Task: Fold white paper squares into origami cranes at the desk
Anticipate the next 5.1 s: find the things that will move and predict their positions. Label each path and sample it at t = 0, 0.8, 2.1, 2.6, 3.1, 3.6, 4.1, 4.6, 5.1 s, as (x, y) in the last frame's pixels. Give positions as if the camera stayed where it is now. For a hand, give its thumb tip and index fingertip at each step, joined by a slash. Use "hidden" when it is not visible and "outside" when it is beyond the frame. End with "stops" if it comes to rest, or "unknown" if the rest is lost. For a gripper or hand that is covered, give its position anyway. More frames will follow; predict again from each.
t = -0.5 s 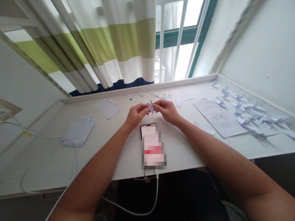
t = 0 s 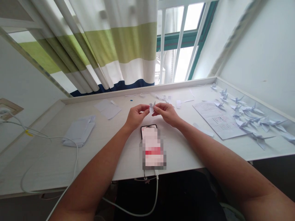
white origami crane: (152, 109) (153, 110) (214, 97) stops
white paper square: (79, 131) (79, 131) (79, 131) (79, 131) (79, 131) (73, 129) (77, 130) (76, 132) (73, 129)
left hand: (151, 110)/(150, 108) (152, 111)/(153, 108) (210, 94)/(210, 97) (203, 93)/(206, 92) (115, 109)/(117, 107) (61, 145)/(64, 136) (75, 145)/(78, 139) (69, 146)/(78, 143) (66, 137)/(71, 133)
right hand: (153, 106)/(152, 110) (154, 110)/(154, 112) (216, 94)/(214, 95) (219, 92)/(214, 88) (139, 109)/(135, 108) (72, 140)/(74, 132) (77, 143)/(82, 142) (80, 143)/(84, 142) (78, 132)/(80, 134)

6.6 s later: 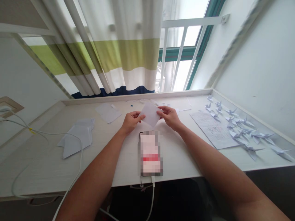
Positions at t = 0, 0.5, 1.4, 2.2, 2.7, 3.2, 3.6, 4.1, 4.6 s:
white paper square: (151, 114) (150, 113) (150, 112) (157, 115) (155, 114) (155, 115) (155, 115) (156, 117) (157, 117)
left hand: (147, 114)/(145, 114) (143, 112)/(143, 111) (152, 116)/(149, 114) (153, 118)/(152, 121) (150, 114)/(150, 120) (151, 116)/(150, 119) stops
right hand: (156, 111)/(156, 109) (159, 111)/(158, 109) (152, 115)/(154, 115) (159, 107)/(159, 109) (155, 111)/(153, 112) (154, 112)/(154, 112) (154, 113)/(154, 112) (160, 106)/(157, 110) (161, 105)/(159, 108)

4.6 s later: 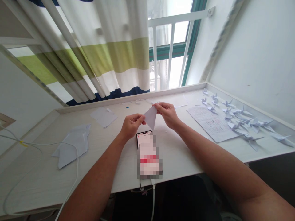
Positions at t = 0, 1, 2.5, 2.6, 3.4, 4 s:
right hand: (154, 103)/(153, 107) (155, 102)/(154, 104) (151, 106)/(150, 111) (151, 106)/(150, 110) (150, 106)/(149, 113) (149, 109)/(149, 116)

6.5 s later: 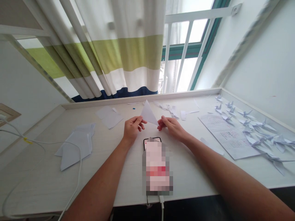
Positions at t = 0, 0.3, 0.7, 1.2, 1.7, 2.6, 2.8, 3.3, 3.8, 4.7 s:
white paper square: (148, 114) (149, 115) (150, 114) (149, 116) (140, 112) (144, 114) (145, 114) (145, 114) (145, 115) (149, 119)
left hand: (144, 115)/(145, 121) (145, 116)/(146, 123) (147, 117)/(146, 122) (148, 117)/(145, 127) (140, 113)/(140, 123) (143, 115)/(142, 124) (143, 115)/(142, 124) (143, 116)/(142, 124) (144, 115)/(143, 125) (147, 115)/(147, 117)
right hand: (160, 115)/(158, 125) (154, 122)/(158, 131) (156, 121)/(159, 129) (155, 123)/(159, 129) (152, 123)/(154, 129) (147, 142)/(147, 135) (147, 142)/(147, 136) (148, 139)/(148, 135) (152, 130)/(152, 132) (156, 120)/(158, 126)

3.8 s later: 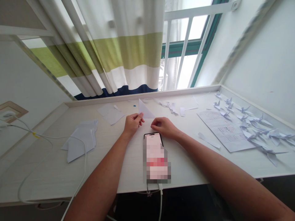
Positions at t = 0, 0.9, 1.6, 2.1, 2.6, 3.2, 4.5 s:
white paper square: (145, 111) (149, 115) (151, 119) (156, 121) (161, 125) (149, 115) (149, 110)
left hand: (144, 112)/(143, 121) (147, 111)/(147, 113) (151, 114)/(150, 113) (155, 117)/(155, 120) (159, 122)/(158, 125) (148, 111)/(148, 114) (144, 109)/(149, 112)
right hand: (152, 126)/(152, 128) (156, 116)/(158, 122) (156, 116)/(154, 115) (156, 114)/(158, 117) (160, 111)/(160, 116) (157, 117)/(155, 106) (156, 116)/(153, 110)

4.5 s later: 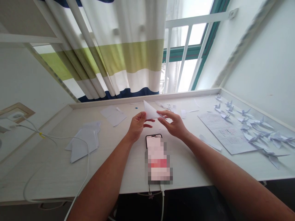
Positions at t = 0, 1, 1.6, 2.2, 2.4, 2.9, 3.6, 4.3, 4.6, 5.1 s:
white paper square: (151, 112) (157, 117) (155, 116) (158, 123) (156, 120) (162, 125) stops
left hand: (146, 111)/(151, 114) (151, 115)/(151, 116) (147, 115)/(147, 113) (155, 119)/(150, 112) (154, 116)/(149, 112) (162, 126)/(161, 125) (163, 124)/(161, 125) (163, 124)/(162, 127) (162, 124)/(162, 127) (161, 122)/(160, 125)
right hand: (158, 118)/(155, 112) (162, 112)/(162, 113) (164, 114)/(162, 112) (159, 117)/(158, 119) (158, 118)/(156, 118) (160, 114)/(159, 117) (161, 113)/(161, 115) stops

